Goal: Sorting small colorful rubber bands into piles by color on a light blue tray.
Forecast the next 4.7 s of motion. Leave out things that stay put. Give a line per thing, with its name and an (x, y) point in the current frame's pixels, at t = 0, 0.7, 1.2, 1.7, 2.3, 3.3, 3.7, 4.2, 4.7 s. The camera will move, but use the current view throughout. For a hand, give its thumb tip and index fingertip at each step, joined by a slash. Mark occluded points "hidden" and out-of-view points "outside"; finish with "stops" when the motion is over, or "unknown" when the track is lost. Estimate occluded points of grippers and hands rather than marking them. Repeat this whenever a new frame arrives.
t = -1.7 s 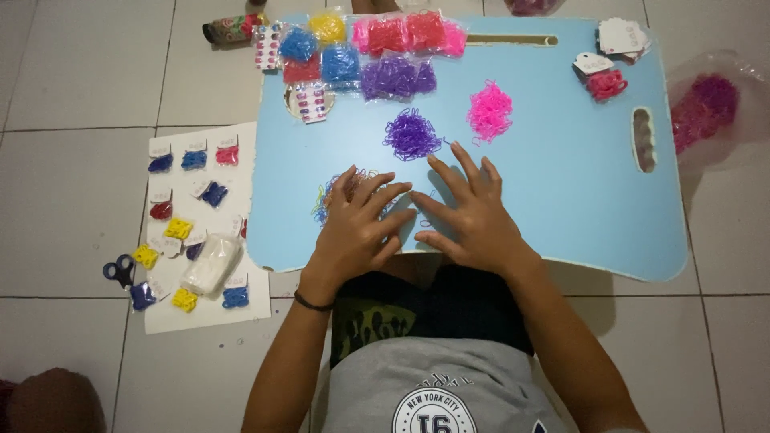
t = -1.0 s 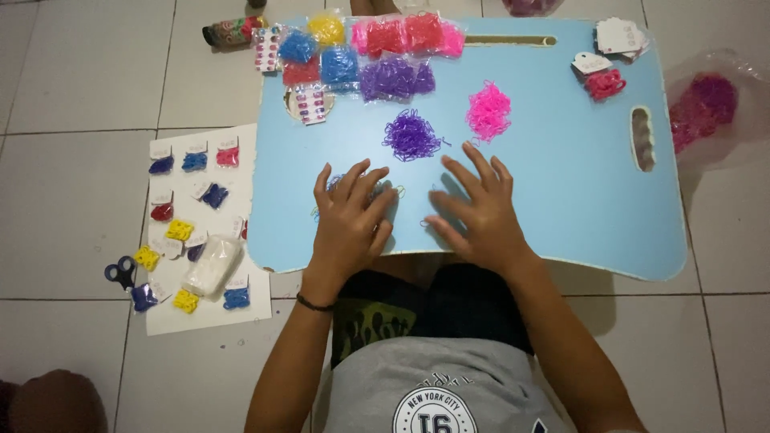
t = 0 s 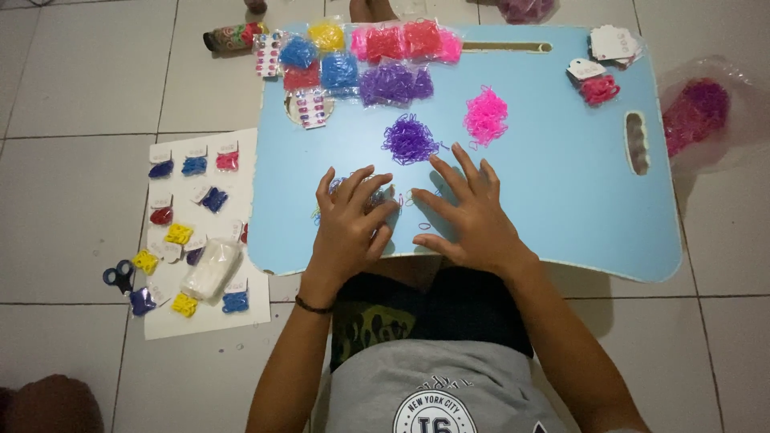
left hand: (389, 218)/(397, 209) (388, 216)/(405, 200) (390, 219)/(406, 207) (391, 219)/(412, 197) (389, 217)/(403, 200) (400, 231)/(414, 215) (398, 228)/(413, 213) (391, 220)/(400, 209) (391, 217)/(404, 201)
right hand: (411, 242)/(411, 193) (413, 252)/(418, 220) (410, 252)/(413, 217) (416, 245)/(420, 216) (421, 236)/(428, 218) (447, 211)/(440, 214) (455, 206)/(440, 198) (434, 218)/(425, 204) (418, 233)/(414, 203)

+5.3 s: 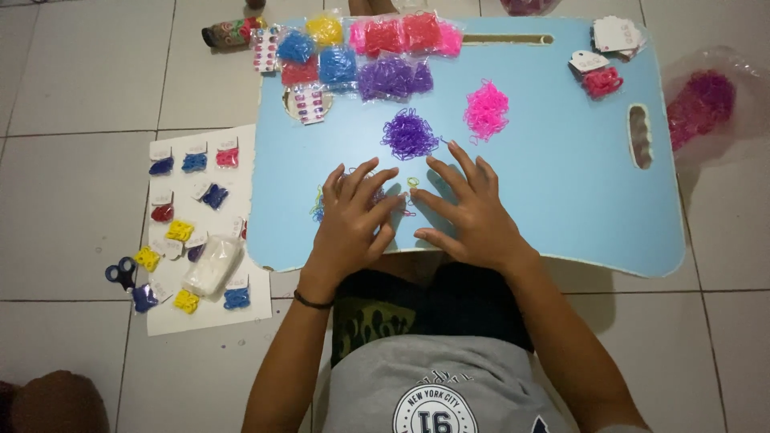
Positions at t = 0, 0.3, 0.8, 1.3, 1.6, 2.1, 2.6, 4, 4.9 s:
small bunch of dark pink rubber bands: (409, 210) (409, 210) (409, 210) (409, 210) (417, 212) (428, 213) hidden hidden hidden
left hand: (389, 217)/(404, 202) (391, 214)/(402, 197) (391, 213)/(403, 198) (391, 215)/(402, 204) (393, 220)/(409, 209) (375, 204)/(384, 204) (383, 209)/(393, 208) (390, 216)/(403, 210) (386, 211)/(398, 201)
right hand: (413, 236)/(412, 198) (411, 240)/(407, 201) (413, 238)/(411, 203) (411, 233)/(413, 187) (412, 241)/(412, 199) (426, 228)/(423, 220) (419, 233)/(413, 210) stops

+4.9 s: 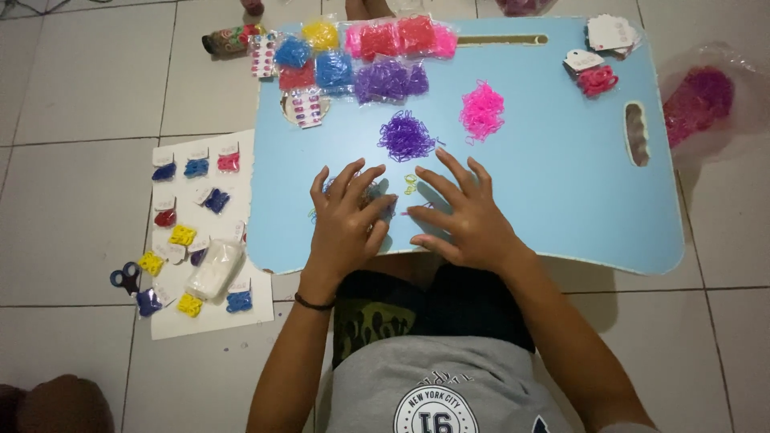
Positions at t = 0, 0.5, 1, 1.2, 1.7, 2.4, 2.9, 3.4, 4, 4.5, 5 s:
left hand: (383, 213)/(395, 202) (385, 214)/(396, 205) (380, 212)/(393, 200) (379, 211)/(392, 198) (378, 211)/(390, 200) (377, 212)/(388, 199) (375, 213)/(387, 200) (366, 206)/(378, 198) (380, 215)/(393, 215) stops
right hand: (408, 244)/(409, 214) (405, 247)/(405, 204) (412, 235)/(422, 210) (419, 228)/(426, 219) (453, 233)/(450, 228) (419, 261)/(409, 238) (491, 256)/(488, 221) (408, 218)/(403, 184) (402, 226)/(402, 216) (407, 217)/(413, 214) (406, 222)/(411, 216)

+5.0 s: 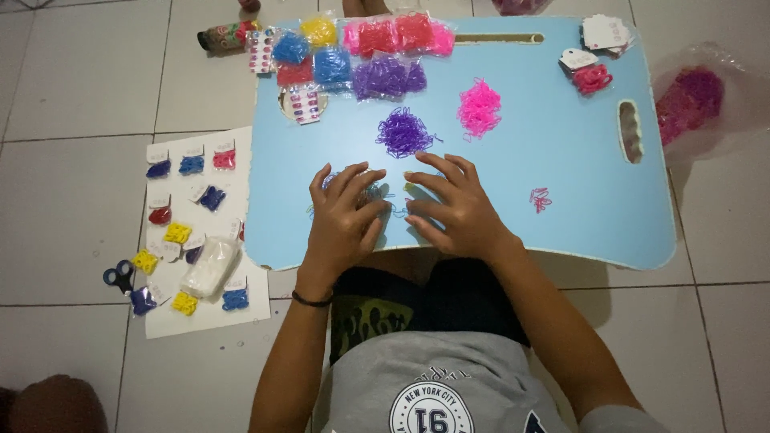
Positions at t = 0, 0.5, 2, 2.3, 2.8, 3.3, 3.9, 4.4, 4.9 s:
left hand: (381, 211)/(389, 208) (384, 222)/(399, 219) (392, 224)/(406, 209) (394, 227)/(413, 209) (392, 222)/(411, 204) (385, 214)/(404, 193) (394, 214)/(411, 186) (395, 215)/(418, 187) (390, 216)/(402, 198)
right hand: (405, 217)/(410, 211) (427, 197)/(422, 197) (424, 204)/(421, 207) (429, 200)/(427, 206) (428, 208)/(426, 214) (431, 190)/(423, 180) (421, 199)/(412, 177) (439, 189)/(428, 169) (438, 205)/(415, 200)

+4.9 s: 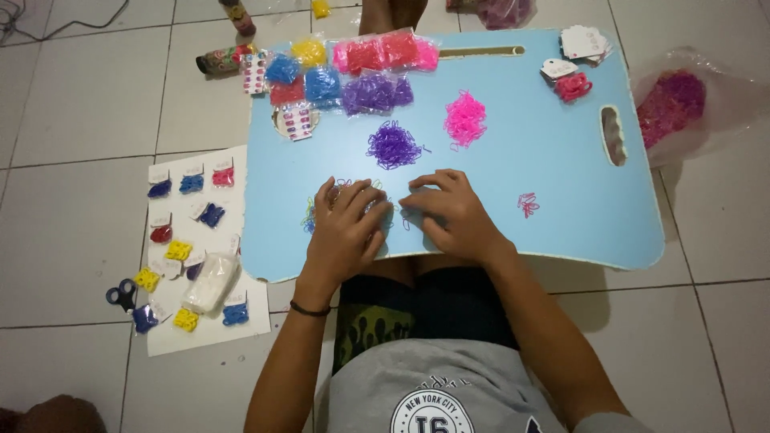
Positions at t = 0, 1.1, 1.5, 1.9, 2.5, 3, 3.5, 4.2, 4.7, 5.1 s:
pile of mixed-color rubber bands: (345, 209) (345, 209) (345, 209) (345, 209) (354, 211) (351, 209) (360, 217) stops
left hand: (381, 225)/(392, 207) (380, 222)/(388, 202) (379, 221)/(386, 204) (379, 222)/(385, 205) (358, 209)/(371, 188) (340, 194)/(345, 178) (340, 189)/(341, 173) (308, 204)/(325, 191) (294, 185)/(313, 174) (392, 229)/(362, 172)
right hand: (426, 213)/(404, 209) (403, 238)/(398, 232) (491, 231)/(486, 219) (406, 285)/(408, 226) (426, 247)/(433, 190) (350, 241)/(353, 178) (408, 206)/(405, 162) (412, 200)/(404, 178) stops

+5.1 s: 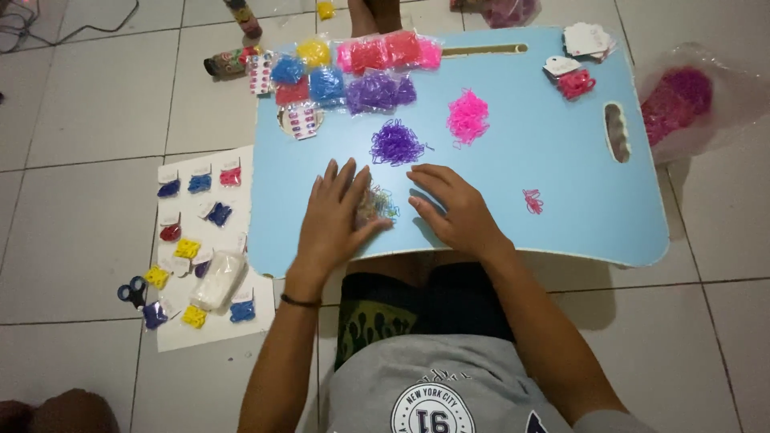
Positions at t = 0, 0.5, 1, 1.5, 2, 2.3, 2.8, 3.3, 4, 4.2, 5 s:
left hand: (397, 224)/(367, 168) (394, 211)/(386, 176) (384, 212)/(387, 198) (384, 207)/(384, 186) (387, 209)/(392, 187) (387, 210)/(391, 189) (386, 209)/(387, 191) (386, 206)/(388, 182) (381, 204)/(381, 194) (374, 198)/(375, 189) (386, 205)/(388, 187)
right hand: (413, 198)/(406, 176) (397, 220)/(393, 189) (395, 222)/(397, 203) (397, 221)/(399, 202) (396, 220)/(396, 199) (397, 217)/(395, 194) (406, 201)/(414, 195) (391, 221)/(390, 192) (397, 211)/(403, 191) (414, 193)/(421, 192) (419, 190)/(422, 187)

